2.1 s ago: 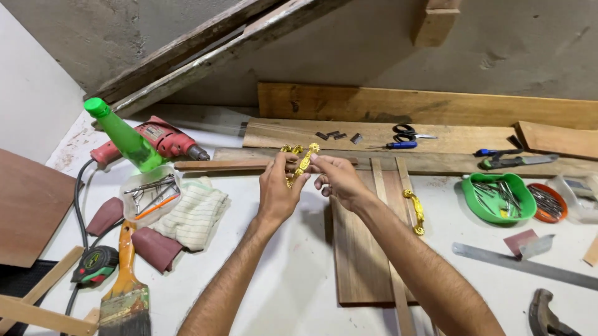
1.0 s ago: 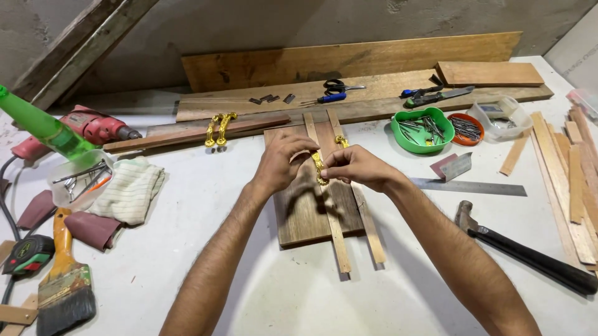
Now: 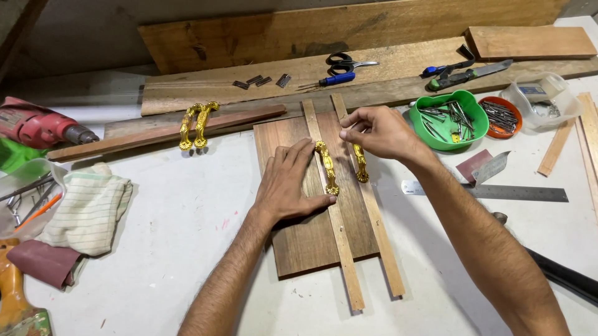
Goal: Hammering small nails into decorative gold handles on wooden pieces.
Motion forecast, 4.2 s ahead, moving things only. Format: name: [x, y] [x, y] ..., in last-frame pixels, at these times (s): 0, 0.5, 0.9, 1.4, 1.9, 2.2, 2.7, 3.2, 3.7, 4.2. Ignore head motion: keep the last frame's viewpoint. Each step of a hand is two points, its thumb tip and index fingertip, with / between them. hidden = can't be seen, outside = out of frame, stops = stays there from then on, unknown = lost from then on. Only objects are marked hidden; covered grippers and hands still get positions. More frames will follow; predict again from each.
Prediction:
left hand: [334, 202]/[312, 143] [335, 201]/[315, 145] [335, 202]/[313, 145] [332, 195]/[310, 144] [327, 194]/[309, 144] [327, 193]/[310, 143] [328, 193]/[311, 141] [325, 157]/[320, 145] [454, 160]/[448, 151] [490, 123]/[483, 115]
right hand: [342, 135]/[346, 127] [359, 153]/[363, 137] [358, 142]/[366, 126] [328, 171]/[329, 155] [328, 172]/[329, 169] [329, 171]/[330, 170] [331, 171]/[332, 169] [464, 163]/[453, 163] [592, 181]/[583, 176] [547, 136]/[543, 131]

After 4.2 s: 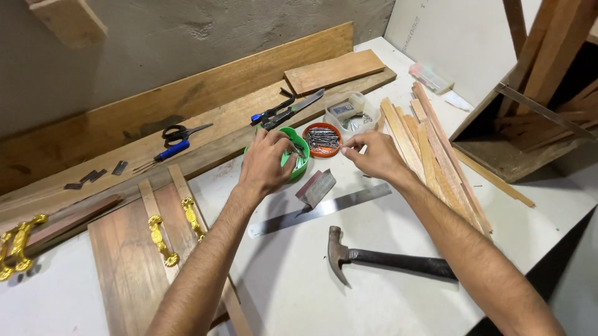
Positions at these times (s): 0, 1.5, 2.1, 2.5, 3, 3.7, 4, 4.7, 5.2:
black-handled claw hammer: [392, 261] [392, 261] [392, 261] [388, 264] [348, 243] [236, 270] [231, 258] [242, 242] [239, 245]
small nail: hidden [294, 154] [307, 199] hidden hidden [161, 262] [167, 256] hidden hidden
left hand: [295, 157]/[289, 152] [289, 165]/[285, 152] [304, 194]/[304, 191] [329, 209]/[332, 202] [235, 224]/[233, 215] [157, 264]/[159, 260] [165, 257]/[164, 253] [181, 259]/[176, 254] [178, 260]/[174, 256]
right hand: [344, 152]/[344, 148] [298, 148]/[296, 145] [310, 206]/[311, 181] [361, 275]/[357, 246] [322, 235]/[324, 232] [214, 255]/[216, 253] [209, 239]/[210, 232] [224, 220]/[225, 218] [222, 224]/[222, 222]

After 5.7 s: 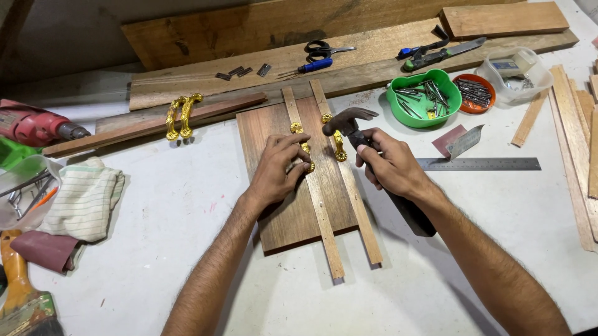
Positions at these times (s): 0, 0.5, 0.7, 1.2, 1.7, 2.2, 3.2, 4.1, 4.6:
black-handled claw hammer: [383, 171] [372, 178] [373, 177] [370, 183] [376, 179] [376, 183] [376, 180] [367, 180] [371, 179]
left hand: [310, 167]/[307, 163] [311, 170]/[307, 164] [311, 171]/[306, 166] [310, 171]/[306, 168] [305, 175]/[306, 166] [302, 175]/[307, 165] [303, 170]/[307, 148] [305, 173]/[304, 140] [304, 173]/[304, 142]
right hand: [361, 149]/[358, 146] [352, 167]/[344, 154] [352, 165]/[345, 154] [345, 177]/[340, 160] [353, 174]/[350, 160] [350, 179]/[346, 169] [353, 172]/[348, 159] [343, 177]/[339, 162] [347, 175]/[342, 162]

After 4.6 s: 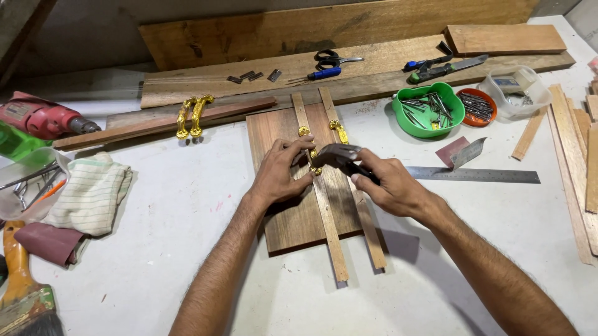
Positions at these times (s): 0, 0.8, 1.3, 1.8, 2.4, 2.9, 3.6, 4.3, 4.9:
black-handled claw hammer: [379, 183] [416, 174] [435, 191] stops
left hand: [312, 176]/[313, 146] [307, 174]/[311, 144] [309, 174]/[306, 135] [310, 169]/[295, 128] [307, 171]/[297, 130] [305, 168]/[297, 131] [332, 142]/[330, 129] [457, 119]/[457, 111] [441, 96]/[441, 89]
right hand: [355, 178]/[350, 166] [397, 162]/[401, 147] [410, 179]/[417, 165] [321, 154]/[328, 145] [314, 158]/[315, 149] [313, 158]/[315, 147] [396, 163]/[400, 146] [494, 150]/[490, 144] [465, 108]/[463, 107]

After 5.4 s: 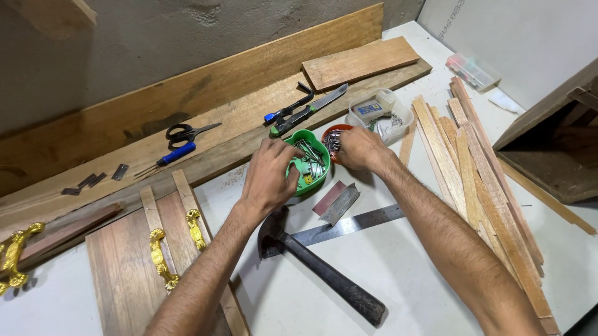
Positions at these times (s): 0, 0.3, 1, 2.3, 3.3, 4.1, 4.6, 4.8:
black-handled claw hammer: [320, 267] [320, 267] [320, 267] [249, 264] [210, 289] [215, 278] [205, 282] [203, 281]
small nail: hidden hidden [303, 281] [155, 239] hidden hidden hidden hidden
left hand: [291, 168]/[298, 157] [293, 184]/[297, 172] [303, 300]/[295, 282] [152, 240]/[153, 233] [158, 240]/[152, 236] [155, 234]/[156, 237] [150, 232]/[153, 237] [159, 229]/[161, 232]
right hand: [342, 153]/[352, 155] [346, 156]/[348, 159] [312, 279]/[317, 255] [220, 243]/[226, 235] [183, 277]/[179, 257] [188, 266]/[187, 248] [181, 269]/[179, 242] [183, 263]/[184, 234]

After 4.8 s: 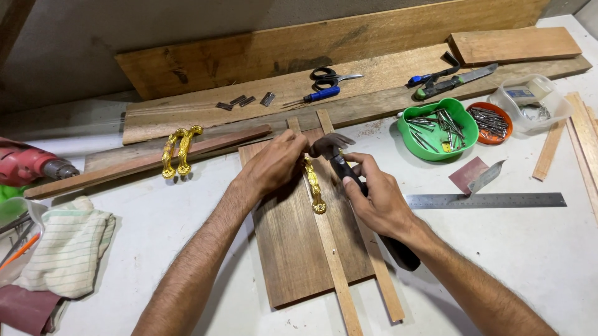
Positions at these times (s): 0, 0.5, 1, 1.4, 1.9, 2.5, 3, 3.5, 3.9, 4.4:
black-handled claw hammer: [364, 200] [387, 196] [399, 213] [393, 205] [385, 181] [383, 187] [376, 198] stops
left hand: [300, 150]/[300, 154] [292, 149]/[293, 149] [290, 163]/[291, 158] [292, 157]/[292, 150] [303, 159]/[304, 155] [304, 162]/[306, 158] stops
right hand: [346, 180]/[347, 155] [373, 168]/[370, 149] [382, 179]/[378, 159] [374, 177]/[370, 157] [366, 159]/[357, 144] [363, 166]/[353, 150] [350, 180]/[346, 157] [346, 186]/[340, 160] [347, 184]/[341, 159] [344, 182]/[337, 162]

